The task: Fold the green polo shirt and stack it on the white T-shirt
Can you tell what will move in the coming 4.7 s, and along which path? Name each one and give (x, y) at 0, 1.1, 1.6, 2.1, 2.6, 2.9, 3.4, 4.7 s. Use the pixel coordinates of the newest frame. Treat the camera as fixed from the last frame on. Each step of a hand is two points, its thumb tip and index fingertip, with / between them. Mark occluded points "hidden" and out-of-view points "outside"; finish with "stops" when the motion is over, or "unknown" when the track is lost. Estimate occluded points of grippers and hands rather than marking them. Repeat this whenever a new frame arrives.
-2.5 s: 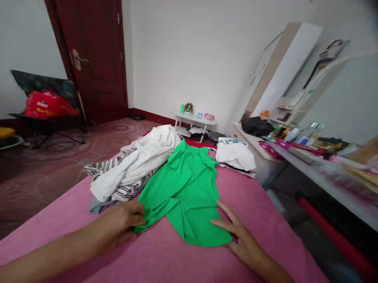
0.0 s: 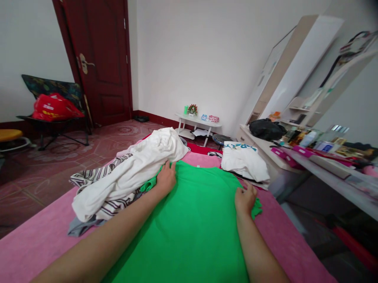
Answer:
green polo shirt: (195, 220) (197, 237) (194, 251) (196, 234) (196, 210) (194, 219) (194, 219) (197, 267)
left hand: (174, 173)/(175, 162) (191, 170)/(194, 155) (181, 183)/(183, 168) (187, 168)/(184, 164) (188, 160)/(187, 145) (153, 228)/(160, 221) (134, 250)/(145, 238) outside
right hand: (239, 187)/(243, 180) (234, 186)/(236, 173) (245, 204)/(245, 195) (226, 182)/(228, 182) (232, 174)/(234, 164) (250, 253)/(242, 235) outside/(224, 242) outside

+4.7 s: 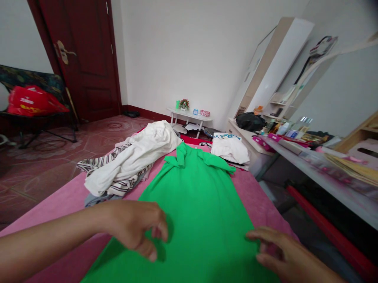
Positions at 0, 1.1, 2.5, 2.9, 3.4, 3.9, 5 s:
green polo shirt: (192, 211) (191, 186) (196, 184) (196, 182) (193, 183) (191, 185) (187, 185)
left hand: (151, 264)/(167, 248) (186, 163)/(183, 153) (180, 157)/(179, 154) (180, 157)/(179, 153) (180, 157)/(178, 153) (180, 156)/(176, 150) (178, 161)/(178, 163)
right hand: (259, 255)/(247, 237) (225, 160)/(232, 157) (223, 160)/(230, 150) (233, 160)/(234, 151) (205, 160)/(204, 162) (204, 157)/(207, 153) (207, 157)/(209, 154)

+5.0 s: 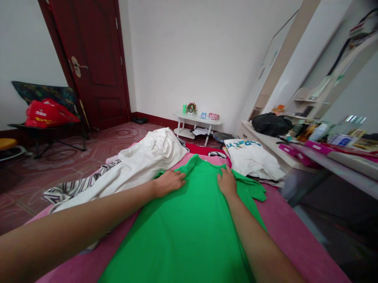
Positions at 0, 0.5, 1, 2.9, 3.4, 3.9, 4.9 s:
green polo shirt: (192, 220) (192, 218) (196, 218) (186, 232) (208, 223) (209, 216) (219, 258)
left hand: (180, 183)/(180, 184) (184, 162)/(184, 158) (192, 156)/(190, 153) outside unknown
right hand: (219, 174)/(222, 169) (219, 174)/(221, 170) (219, 174)/(221, 170) (195, 159)/(193, 160) (209, 166)/(208, 168) (217, 170)/(223, 166) (247, 197)/(245, 190)

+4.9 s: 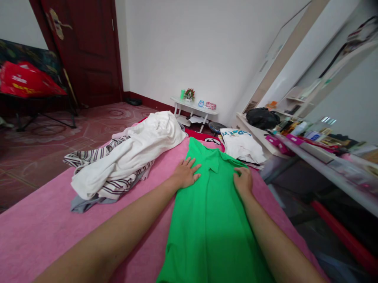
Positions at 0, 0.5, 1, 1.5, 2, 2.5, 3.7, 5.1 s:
green polo shirt: (210, 212) (213, 202) (206, 209) (208, 227) (206, 222) (200, 203) (206, 189) (202, 218)
left hand: (201, 175)/(201, 165) (202, 175)/(203, 166) (200, 174)/(201, 165) (199, 172)/(201, 160) (209, 153)/(212, 154) (199, 151)/(201, 154) (209, 169)/(214, 172) (186, 183)/(194, 176)

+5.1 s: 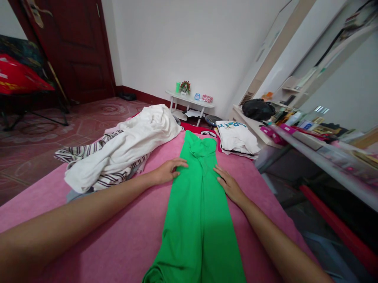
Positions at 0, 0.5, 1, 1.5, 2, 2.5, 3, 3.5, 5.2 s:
green polo shirt: (198, 206) (199, 207) (208, 191) (201, 182) (196, 190) (195, 191) (197, 179) (195, 184) (199, 154)
left hand: (181, 174)/(189, 167) (172, 236)/(186, 242) (195, 183)/(196, 185) (182, 207)/(182, 207) (182, 163)/(175, 156) (179, 164)/(179, 151) (187, 139)/(183, 142) (183, 142)/(178, 137) (179, 164)/(180, 162)
right hand: (217, 177)/(213, 168) (227, 259)/(217, 245) (229, 173)/(223, 175) (221, 194)/(219, 181) (215, 172)/(216, 164) (214, 171)/(221, 164) (218, 152)/(218, 151) (213, 155)/(218, 152) (222, 168)/(218, 166)

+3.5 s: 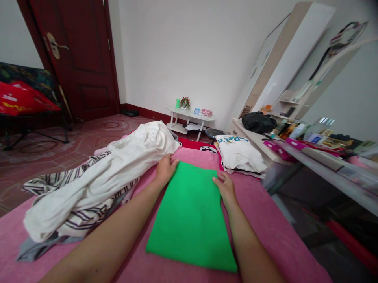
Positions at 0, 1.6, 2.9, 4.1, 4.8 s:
green polo shirt: (193, 214) (196, 179) (192, 182) (191, 182) (199, 182)
left hand: (179, 162)/(174, 156) (172, 192)/(173, 189) (197, 189)/(199, 178) (173, 188)/(170, 186) (199, 198)/(207, 202)
right hand: (213, 176)/(219, 171) (224, 196)/(219, 193) unknown

